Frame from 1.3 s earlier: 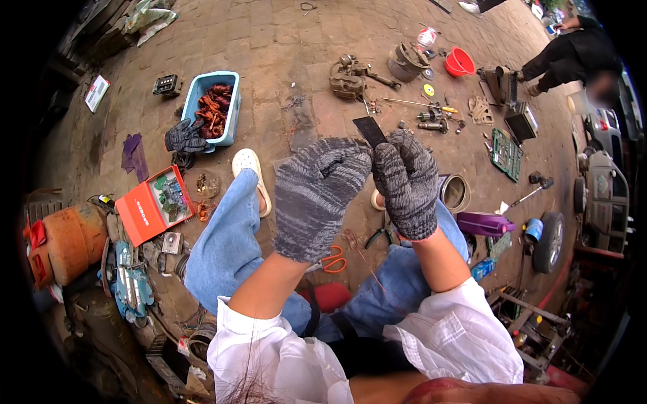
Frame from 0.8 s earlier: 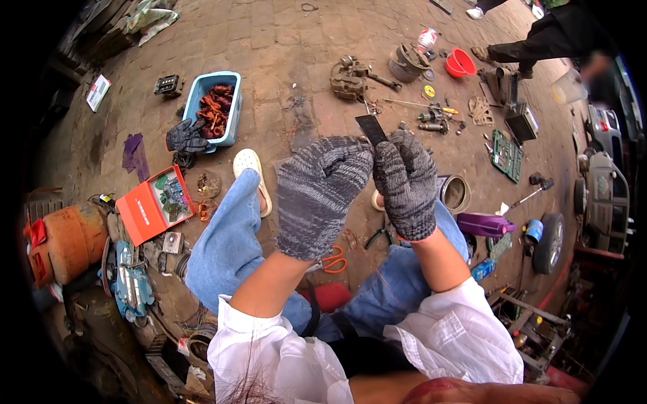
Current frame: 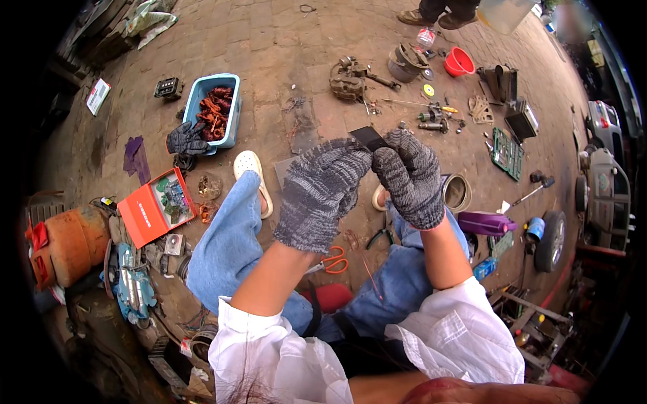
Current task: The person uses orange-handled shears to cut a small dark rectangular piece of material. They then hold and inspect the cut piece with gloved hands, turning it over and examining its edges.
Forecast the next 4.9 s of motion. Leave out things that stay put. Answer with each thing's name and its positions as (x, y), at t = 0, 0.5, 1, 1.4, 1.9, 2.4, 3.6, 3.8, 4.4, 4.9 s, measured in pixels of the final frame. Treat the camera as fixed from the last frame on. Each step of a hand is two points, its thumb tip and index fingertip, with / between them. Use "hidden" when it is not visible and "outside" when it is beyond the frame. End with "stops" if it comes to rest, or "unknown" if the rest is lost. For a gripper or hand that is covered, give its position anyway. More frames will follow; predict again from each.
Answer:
dark metal utility blade: (370, 139) (405, 129) (443, 119) (428, 130) (381, 131) (365, 137) (411, 117) (412, 118) (417, 128) (413, 119)
thin copper wire: (364, 263) (386, 152) (389, 152) (386, 152) (379, 152) (375, 159) (383, 166) (383, 165) (378, 157) (377, 160)
left hand: (350, 180)/(364, 160) (357, 185)/(366, 162) (371, 170)/(373, 153) (362, 185)/(370, 164) (360, 182)/(367, 160) (362, 181)/(370, 161) (370, 180)/(372, 165) (369, 180)/(371, 165) (362, 177)/(360, 160) (359, 180)/(360, 163)
right hand: (373, 157)/(374, 155) (395, 141)/(390, 131) (403, 133)/(405, 129) (397, 131)/(405, 121) (388, 144)/(393, 138) (380, 152)/(381, 151) (386, 145)/(383, 137) (384, 147)/(383, 135) (384, 150)/(388, 126) (382, 145)/(382, 136)

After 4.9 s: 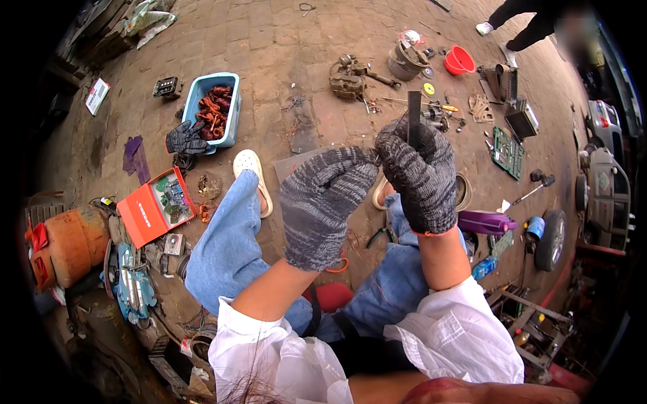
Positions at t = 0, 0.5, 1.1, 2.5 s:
dark metal utility blade: (414, 118) (352, 187) (356, 171) (402, 128)
thin copper wire: (378, 160) (373, 146) (369, 147) (375, 149)
left hand: (360, 180)/(361, 162) (343, 175)/(343, 156) (351, 181)/(343, 157) (358, 174)/(357, 152)
right hand: (383, 144)/(383, 135) (384, 178)/(371, 164) (389, 166)/(378, 150) (382, 143)/(388, 124)

